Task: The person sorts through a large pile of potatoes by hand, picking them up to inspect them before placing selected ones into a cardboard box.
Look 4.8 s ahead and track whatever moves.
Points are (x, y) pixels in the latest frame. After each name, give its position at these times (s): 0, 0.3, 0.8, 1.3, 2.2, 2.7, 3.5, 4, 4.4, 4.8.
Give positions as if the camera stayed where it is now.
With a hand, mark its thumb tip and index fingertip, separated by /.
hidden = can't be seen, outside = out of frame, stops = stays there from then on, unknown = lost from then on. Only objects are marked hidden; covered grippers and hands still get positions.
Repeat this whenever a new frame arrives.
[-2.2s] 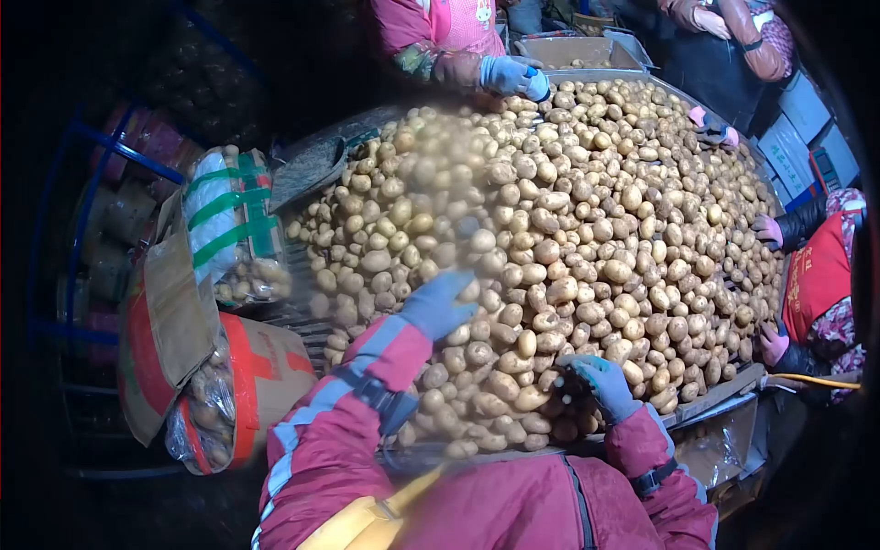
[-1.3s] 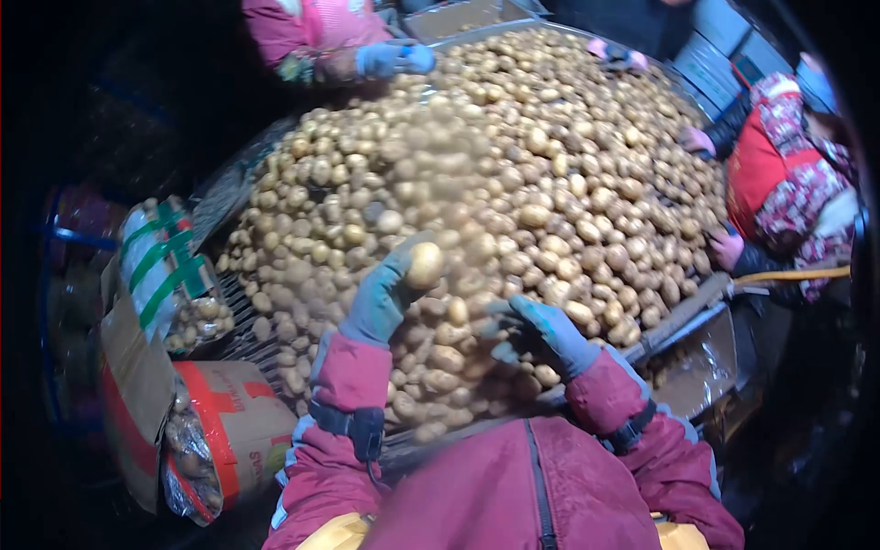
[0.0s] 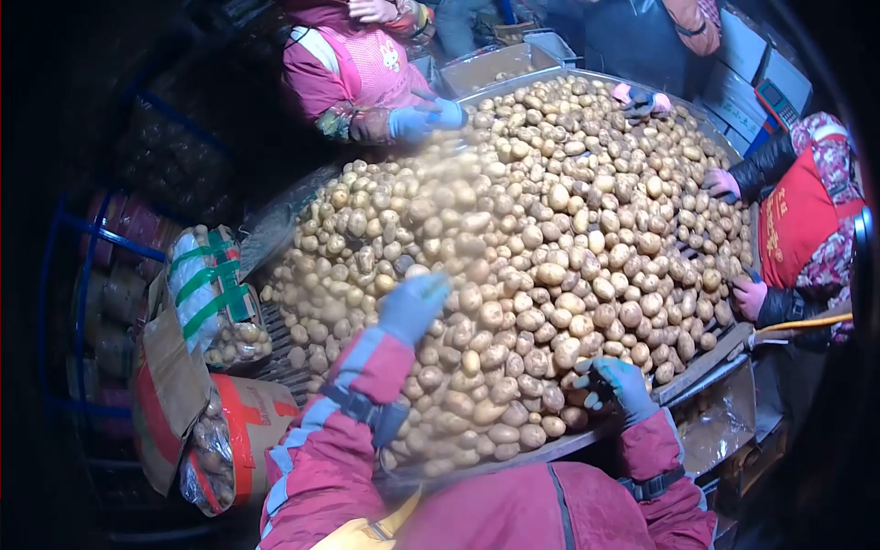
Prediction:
blemished tan potato: hidden (427, 206) (515, 334) (613, 390) (732, 534) (717, 546) hidden hidden hidden hidden
left hand: (447, 291)/(443, 277) (433, 214)/(424, 195) (510, 353)/(522, 310) (606, 394)/(615, 363) (562, 344)/(573, 313) unknown
right hand: (600, 362)/(585, 367) (591, 364)/(576, 372) (552, 357)/(539, 348) (624, 397)/(601, 381) (735, 535)/(734, 529) outside/(720, 542) (771, 449)/(759, 434) (696, 350)/(703, 334) (673, 311)/(676, 303) (523, 368)/(514, 366)

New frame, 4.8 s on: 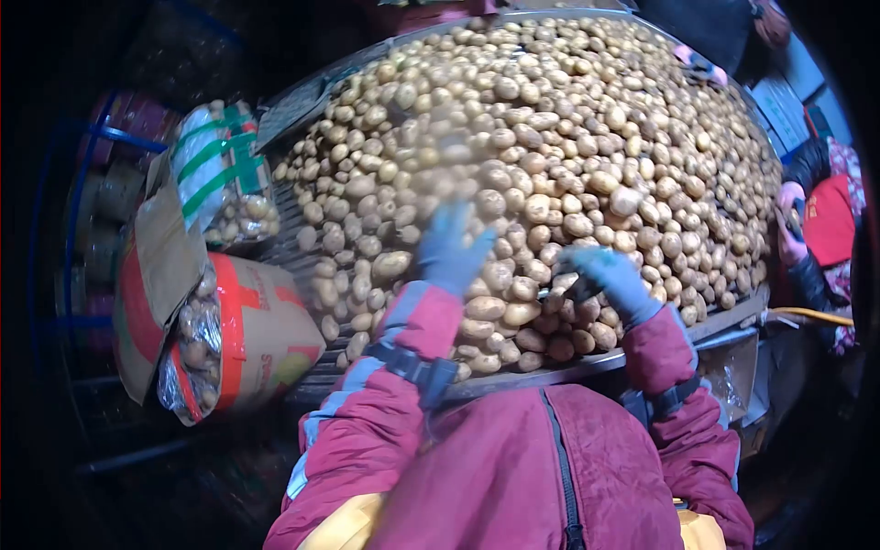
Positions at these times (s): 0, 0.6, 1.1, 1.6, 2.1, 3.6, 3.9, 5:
oblong brown potato: hidden hidden hidden (565, 326) (594, 359) (674, 432) (665, 449) hidden
oval pale potato: hidden hidden hidden (522, 282) (559, 303) (679, 391) (686, 426) hidden
left hand: (487, 235)/(463, 205) (490, 279)/(454, 237) (405, 255)/(396, 229) (526, 293)/(517, 262) (565, 313)/(559, 290) (694, 372)/(688, 379) (705, 416)/(699, 415) (552, 341)/(555, 330)
right hand: (581, 262)/(568, 261) (498, 343)/(485, 328) (607, 248)/(589, 244) (566, 293)/(543, 302) (596, 330)/(572, 335) (699, 410)/(677, 407) (690, 426)/(677, 419) (676, 373)/(661, 366)

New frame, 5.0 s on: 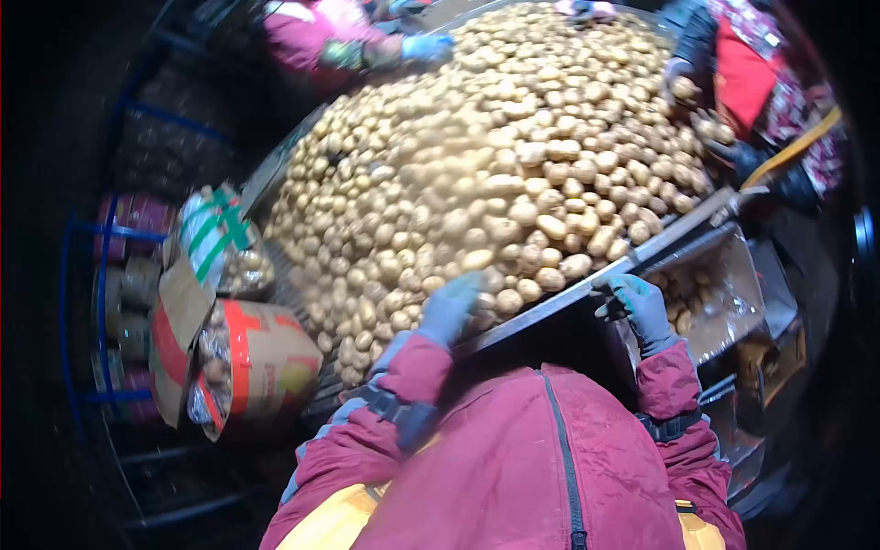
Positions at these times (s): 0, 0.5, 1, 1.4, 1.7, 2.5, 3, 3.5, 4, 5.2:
oblong brown potato: hidden hidden hidden hidden (441, 297) (429, 303) (423, 316) (519, 343) (621, 378) hidden
speckled tan potato: hidden hidden hidden hidden hidden (368, 279) (368, 286) (497, 288) (622, 332) hidden
left hand: (474, 287)/(481, 279) (395, 304)/(386, 281) (429, 266)/(422, 246) (432, 275)/(428, 256) (424, 282)/(419, 258) (376, 281)/(370, 274) (352, 262)/(382, 266) (509, 279)/(516, 264) (615, 294)/(625, 292) (337, 314)/(325, 302)
right hand: (615, 280)/(600, 280) (458, 282)/(455, 287) (453, 285)/(450, 291) (455, 286)/(449, 292) (437, 261)/(427, 276) (420, 274)/(416, 294) (403, 272)/(400, 295) (511, 293)/(493, 305) (637, 331)/(619, 327) (440, 286)/(440, 295)

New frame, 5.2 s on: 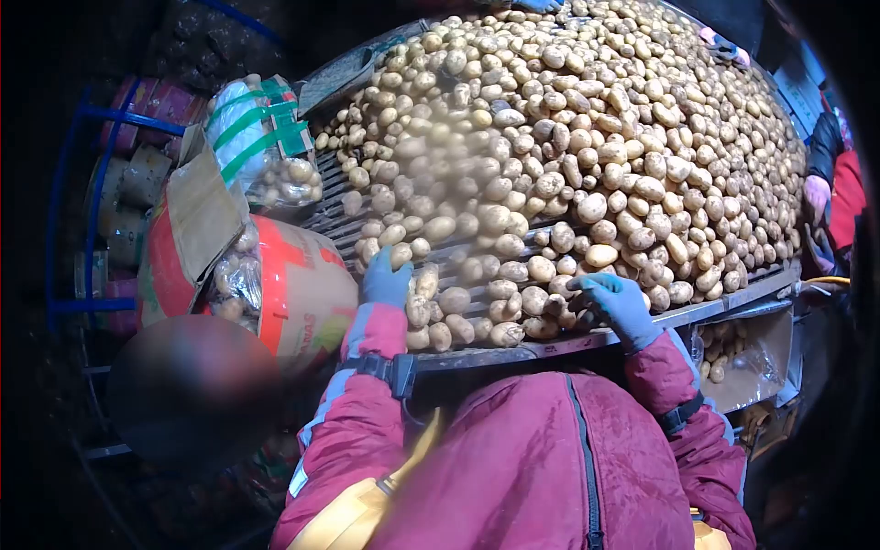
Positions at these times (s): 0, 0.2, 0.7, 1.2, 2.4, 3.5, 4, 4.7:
round brown potato: hidden hidden (538, 298) (584, 324) hidden hidden hidden hidden
oval pale potato: hidden hidden (448, 227) (504, 246) hidden hidden hidden hidden
speckled brown potato: hidden hidden hidden hidden hidden (476, 296) (565, 308) (615, 344)
left hand: (407, 265)/(392, 246) (427, 253)/(409, 235) (452, 238)/(449, 213) (495, 232)/(521, 227) (571, 268)/(572, 264) (475, 304)/(465, 282) (524, 300)/(521, 276) (552, 292)/(552, 266)
right hand: (585, 281)/(574, 288) (544, 279)/(536, 285) (524, 292)/(517, 288) (572, 273)/(546, 279) (770, 361)/(761, 350) (583, 242)/(564, 245) (564, 269)/(539, 290) (614, 295)/(584, 310)

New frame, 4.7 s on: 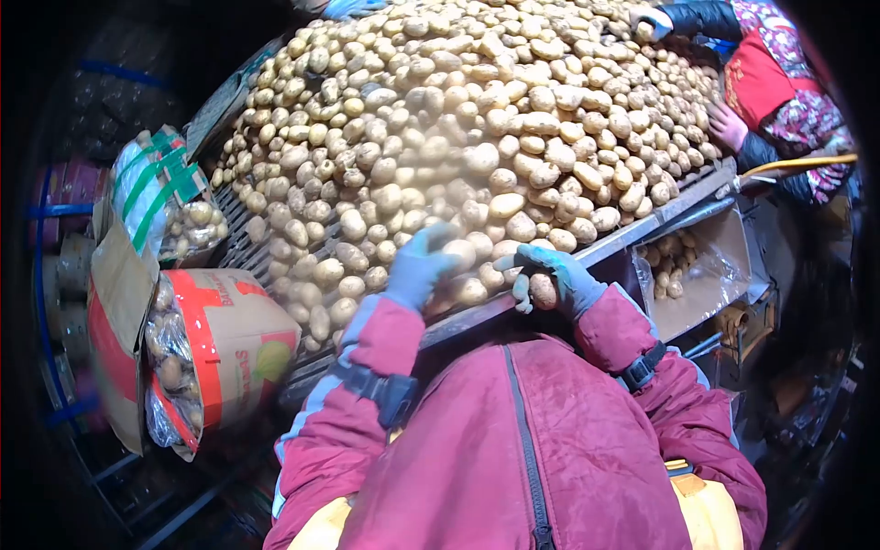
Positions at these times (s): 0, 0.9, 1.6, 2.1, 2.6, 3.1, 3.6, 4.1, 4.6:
round pale potato: hidden hidden (346, 308) (348, 295) (369, 292) (404, 284) (520, 261) (676, 299) hidden
left hand: (458, 257)/(453, 230) (451, 298)/(451, 273) (358, 311)/(337, 291) (327, 278)/(360, 280) (357, 289)/(373, 263) (394, 254)/(419, 255) (515, 222)/(541, 238) (642, 277)/(639, 276) (615, 262)/(618, 270)
right hand: (524, 240)/(497, 265) (585, 248)/(575, 253) (442, 302)/(451, 290) (445, 301)/(451, 293) (449, 307)/(449, 301) (488, 248)/(465, 253) (679, 250)/(665, 246) (671, 301)/(667, 285) (724, 304)/(716, 300)

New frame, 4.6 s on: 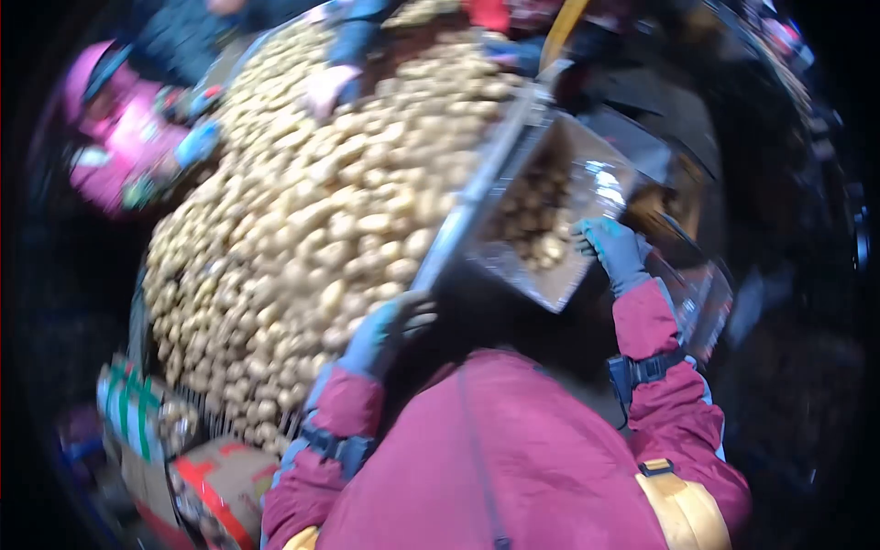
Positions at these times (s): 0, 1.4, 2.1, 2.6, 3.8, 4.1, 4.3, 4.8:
round tan potato: hidden (283, 398) (296, 378) (304, 360) (525, 267) (549, 252) hidden hidden
round pale potato: hidden hidden hidden (264, 370) (492, 254) hidden hidden hidden
left hand: (407, 296)/(426, 294) (270, 403)/(276, 380) (254, 384)/(236, 375) (273, 374)/(258, 360) (315, 322)/(315, 309) (293, 288)/(286, 278) (299, 264)/(280, 255) (307, 324)/(304, 317)
right hand: (587, 227)/(578, 229) (271, 411)/(267, 395) (277, 386)/(285, 379) (274, 340)/(286, 371) (498, 234)/(488, 248) (551, 210)/(545, 208) (504, 211)/(497, 212) (336, 235)/(347, 243)

